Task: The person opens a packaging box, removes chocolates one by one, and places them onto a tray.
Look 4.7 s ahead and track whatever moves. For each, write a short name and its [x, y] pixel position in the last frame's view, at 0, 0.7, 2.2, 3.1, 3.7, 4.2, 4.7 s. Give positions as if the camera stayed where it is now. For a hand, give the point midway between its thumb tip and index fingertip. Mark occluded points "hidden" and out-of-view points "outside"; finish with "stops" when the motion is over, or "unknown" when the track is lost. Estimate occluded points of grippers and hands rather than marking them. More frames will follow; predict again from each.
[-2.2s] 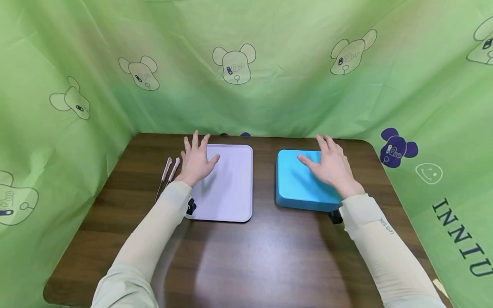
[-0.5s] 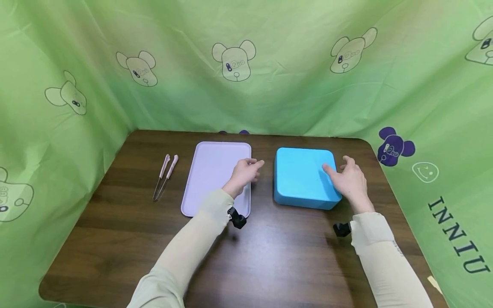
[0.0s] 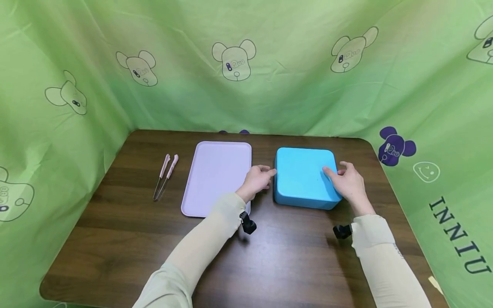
blue tin lid: [307, 174] [307, 173] [306, 181] stops
blue chocolate tin box: [307, 204] [307, 203] [305, 211] stops
left hand: [286, 169] [292, 174] [290, 185] [289, 180] stops
right hand: [348, 164] [347, 167] [346, 174] stops

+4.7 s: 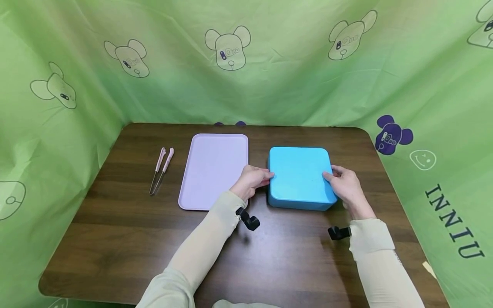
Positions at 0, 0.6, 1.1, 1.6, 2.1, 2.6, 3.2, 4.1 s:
blue tin lid: [301, 174] [302, 173] [301, 173] [302, 173] [304, 171] [304, 168] [304, 166] [304, 164]
left hand: [286, 173] [286, 171] [285, 172] [285, 171] [286, 168] [287, 163] [284, 163] [284, 159]
right hand: [341, 168] [342, 168] [341, 167] [342, 166] [344, 163] [345, 164] [347, 164] [350, 164]

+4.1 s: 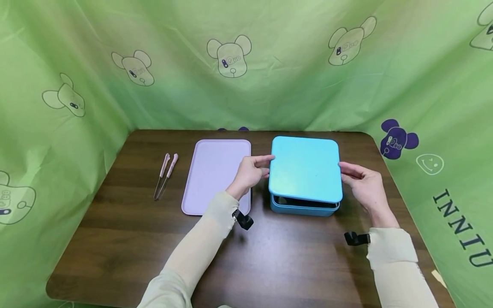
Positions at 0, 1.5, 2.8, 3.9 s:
blue tin lid: [306, 169] [309, 164] [313, 157] [314, 151]
left hand: [285, 164] [286, 155] [287, 153] [286, 151]
right hand: [353, 168] [355, 163] [359, 157] [359, 156]

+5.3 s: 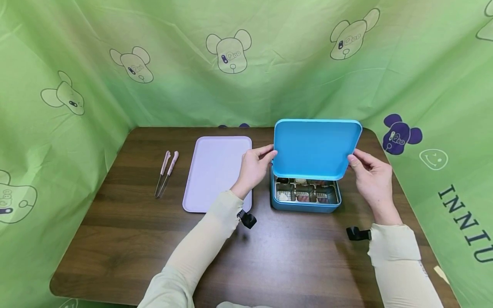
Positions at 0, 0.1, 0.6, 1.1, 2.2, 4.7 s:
blue tin lid: [315, 150] [315, 150] [316, 150] [321, 152] [338, 154] hidden
left hand: [289, 148] [289, 148] [291, 148] [296, 151] [313, 152] unknown
right hand: [364, 153] [364, 153] [365, 153] [372, 153] [390, 151] unknown

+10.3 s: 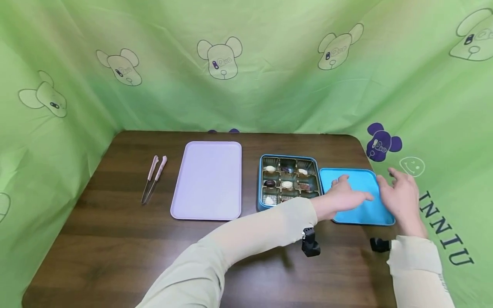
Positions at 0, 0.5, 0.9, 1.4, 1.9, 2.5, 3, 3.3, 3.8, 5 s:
left hand: [372, 183] [338, 156] [309, 147] [272, 150] [234, 157] [197, 165] [178, 167] [168, 171] [162, 178] [167, 183]
right hand: [399, 171] [389, 157] [373, 150] [353, 152] [337, 160] [332, 170] [329, 174] stops

